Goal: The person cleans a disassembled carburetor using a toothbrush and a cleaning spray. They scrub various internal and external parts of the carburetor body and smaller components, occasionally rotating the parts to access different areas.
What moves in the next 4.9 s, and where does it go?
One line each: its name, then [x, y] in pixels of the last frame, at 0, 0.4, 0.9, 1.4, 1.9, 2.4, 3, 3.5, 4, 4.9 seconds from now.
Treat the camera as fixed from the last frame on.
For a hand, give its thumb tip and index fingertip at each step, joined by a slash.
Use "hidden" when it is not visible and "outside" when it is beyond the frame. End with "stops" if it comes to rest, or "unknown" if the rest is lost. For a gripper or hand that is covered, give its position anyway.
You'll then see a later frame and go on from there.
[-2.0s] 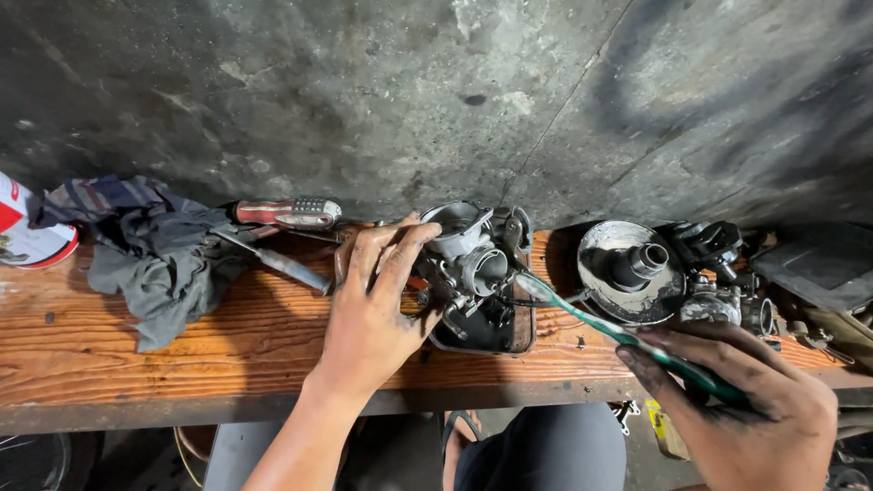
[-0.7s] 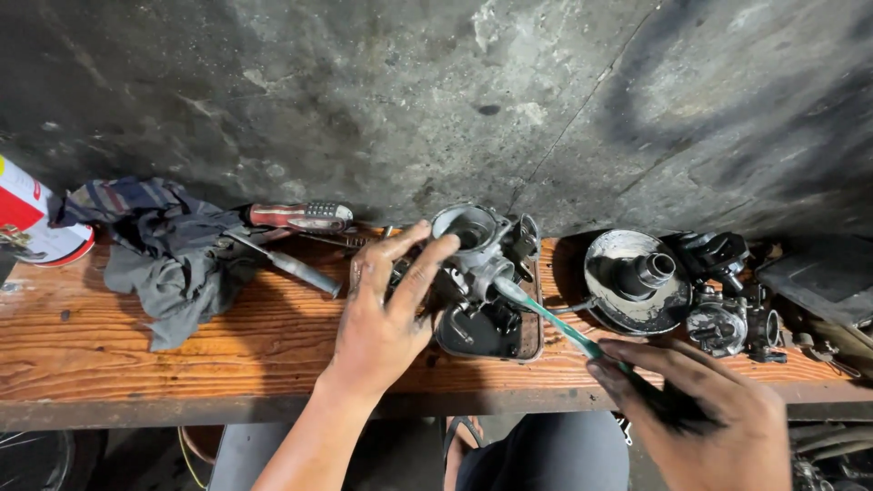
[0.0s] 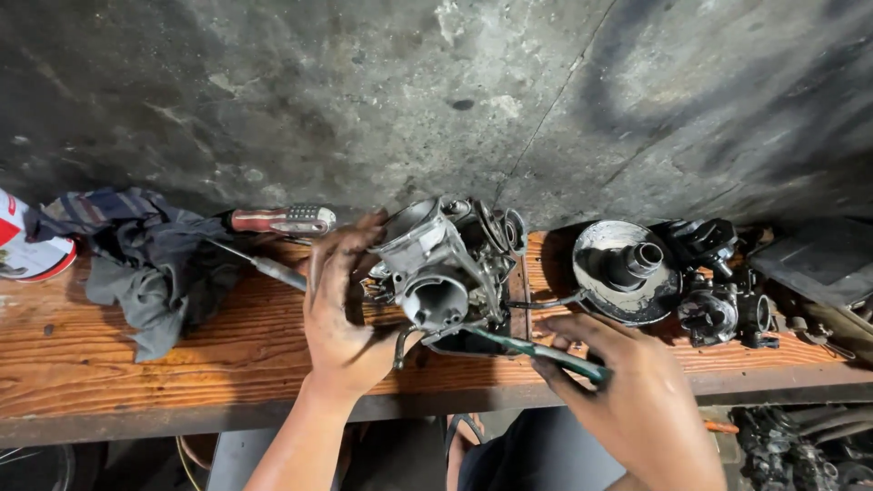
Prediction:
silver carburetor body: [434, 270] [431, 271] [465, 264] [483, 263] [490, 275] [502, 267] [496, 278] [495, 270] [496, 280] [488, 301]
green toothbrush: [539, 352] [519, 344] [532, 351] [534, 364] stops
left hand: [432, 317]/[365, 235] [434, 331]/[375, 231] [479, 325]/[449, 239] [490, 320]/[474, 250] [494, 319]/[445, 232] [452, 301]/[452, 263] [506, 336]/[445, 244] [478, 320]/[422, 254] [469, 324]/[428, 264] [462, 354]/[469, 351]
right hand: [543, 367]/[549, 329] [526, 350]/[524, 303] [508, 349]/[561, 242] [477, 318]/[546, 228] [482, 313]/[555, 236] [497, 307]/[542, 248] [485, 325]/[548, 257] [517, 351]/[589, 240] [513, 330]/[557, 258] [523, 366]/[561, 322]

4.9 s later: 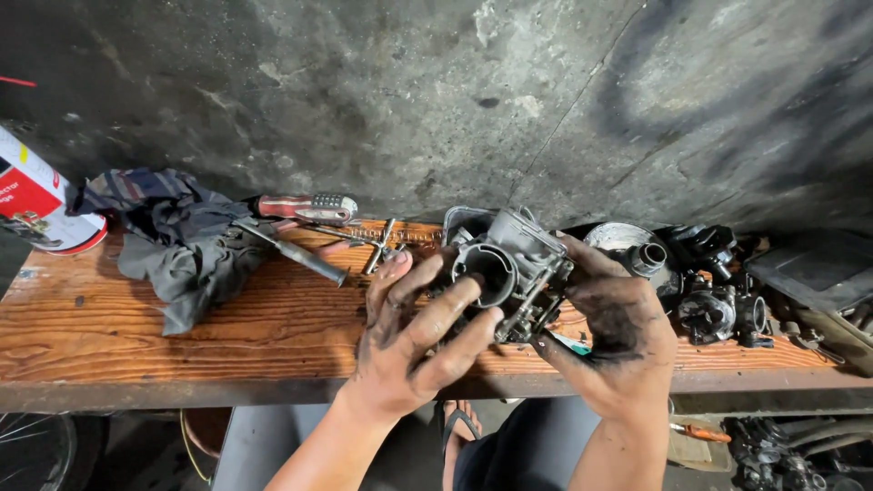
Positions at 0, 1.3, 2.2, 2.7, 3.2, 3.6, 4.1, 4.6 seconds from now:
silver carburetor body: [507, 276] [532, 264] [535, 286] [506, 258] [513, 262] [491, 255] [473, 230] [482, 243]
left hand: [482, 324]/[490, 319] [520, 344]/[491, 249] [510, 353]/[483, 288] [489, 342]/[459, 248] [470, 284]/[483, 248] [468, 280]/[449, 287] [455, 270]/[431, 285] [461, 279]/[466, 266]
right hand: [538, 338]/[575, 297] [527, 324]/[589, 246] [528, 325]/[601, 271] [522, 314]/[582, 259] [524, 322]/[590, 256] [506, 308]/[567, 228] [484, 283]/[526, 214] [485, 294]/[531, 216]

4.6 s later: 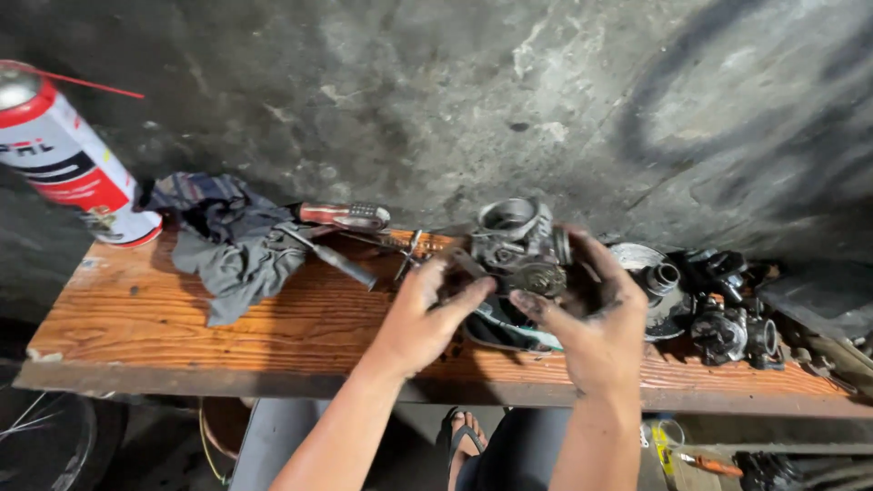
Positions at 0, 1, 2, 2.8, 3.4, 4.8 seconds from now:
silver carburetor body: [513, 252] [504, 250] [236, 283] [140, 284] [185, 290] [156, 285]
left hand: [493, 284]/[496, 273] [495, 293]/[477, 221] [226, 309]/[155, 244] [145, 305]/[49, 259] [197, 323]/[116, 272] [248, 307]/[196, 279]
right hand: [515, 298]/[558, 230] [508, 292]/[560, 230] [235, 348]/[262, 268] [238, 341]/[242, 288] [238, 348]/[242, 297] [362, 319]/[360, 280]

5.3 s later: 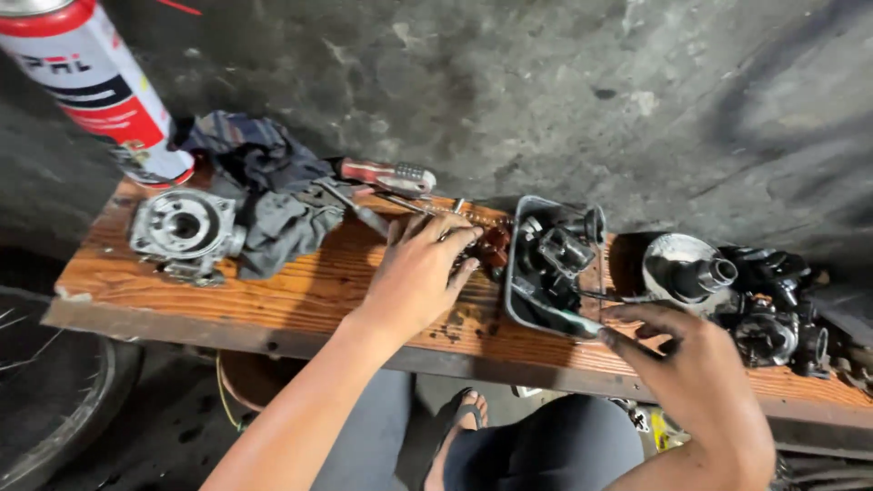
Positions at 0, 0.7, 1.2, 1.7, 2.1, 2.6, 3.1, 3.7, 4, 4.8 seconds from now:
green toothbrush: [587, 325] [583, 315] [602, 304] [617, 290] [617, 290] [633, 289] [620, 288] [581, 312] [644, 289] [644, 312]
small metal carburetor cover: hidden [470, 235] [537, 241] [570, 251] [585, 253] [571, 251] [561, 239] [558, 235] [556, 239] [568, 257]
left hand: [473, 260]/[477, 233] [461, 241]/[474, 230] [522, 253]/[529, 236] [556, 260]/[560, 239] [569, 266]/[577, 244] [568, 273]/[570, 232] [557, 260]/[559, 224] [552, 252]/[557, 220] [553, 258]/[558, 225] [567, 274]/[574, 242]
right hand: [610, 337]/[616, 317] [605, 326]/[590, 305] [633, 324]/[621, 306] [635, 319]/[625, 288] [633, 322]/[624, 294] [655, 325]/[644, 292] [639, 319]/[632, 289] [592, 325]/[583, 308] [646, 314]/[643, 296] [647, 333]/[644, 309]

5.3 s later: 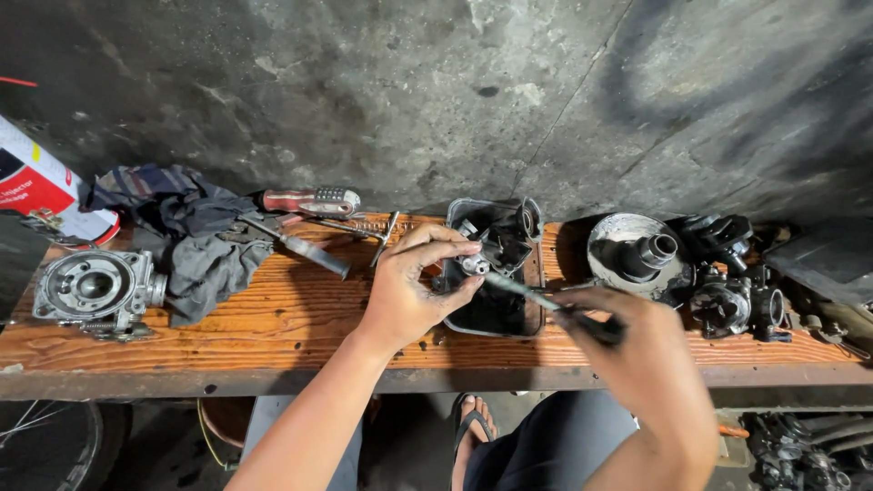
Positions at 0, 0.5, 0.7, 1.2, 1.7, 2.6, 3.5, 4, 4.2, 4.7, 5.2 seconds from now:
green toothbrush: [548, 303] [549, 286] [545, 278] [540, 277] [543, 281] [555, 302] [532, 292] [572, 283] [561, 286] stops
left hand: [481, 277]/[480, 248] [482, 279]/[472, 228] [477, 277]/[460, 219] [479, 283]/[459, 219] [478, 281]/[457, 217] [486, 280]/[476, 254] [482, 287]/[460, 220] [484, 283]/[464, 234] [484, 281]/[466, 235] [486, 281]/[471, 261] [484, 279]/[469, 261]
right hand: [563, 321]/[557, 302] [563, 308]/[559, 282] [554, 294]/[553, 276] [553, 297]/[548, 275] [555, 296]/[549, 277] [571, 321]/[559, 295] [535, 304]/[529, 283] [588, 299]/[580, 271] [578, 302]/[569, 275] stops

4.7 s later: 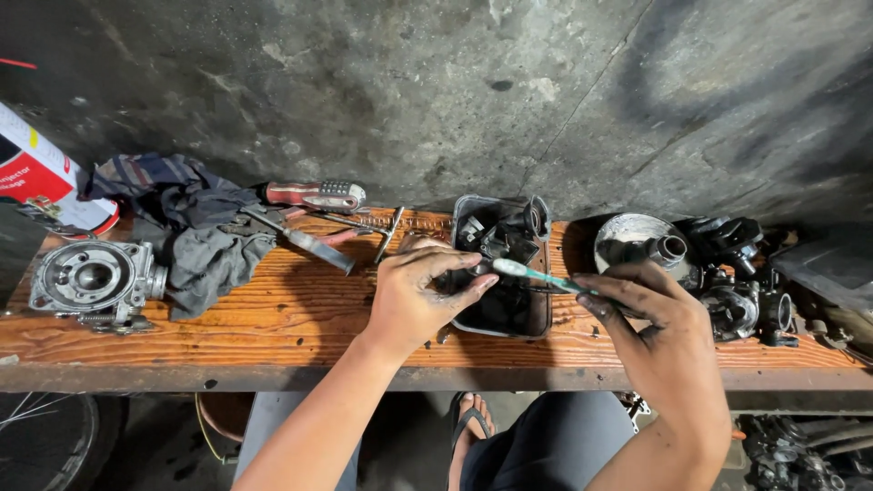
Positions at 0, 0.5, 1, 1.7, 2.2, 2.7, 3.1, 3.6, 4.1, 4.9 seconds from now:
green toothbrush: [570, 286] [569, 288] [526, 314] [547, 279] [556, 274] [548, 313] [579, 289] [554, 282] [581, 270] [579, 291]
small metal carburetor cover: [480, 267] [479, 267] [482, 259] [472, 256] [479, 259] stops
left hand: [494, 280]/[479, 260] [491, 278]/[477, 260] [488, 273]/[482, 248] [481, 272]/[460, 214] [483, 276]/[465, 222] [485, 269]/[483, 243] [479, 268]/[460, 210] [479, 270]/[461, 219] [478, 267]/[463, 216] [483, 270]/[481, 251]
right hand: [587, 304]/[576, 275] [584, 307]/[576, 278] [538, 322]/[531, 312] [561, 292]/[557, 276] [566, 286]/[566, 275] [553, 321]/[555, 308] [588, 305]/[588, 290] [569, 300]/[569, 280] [586, 282]/[593, 267] [597, 312]/[591, 296]

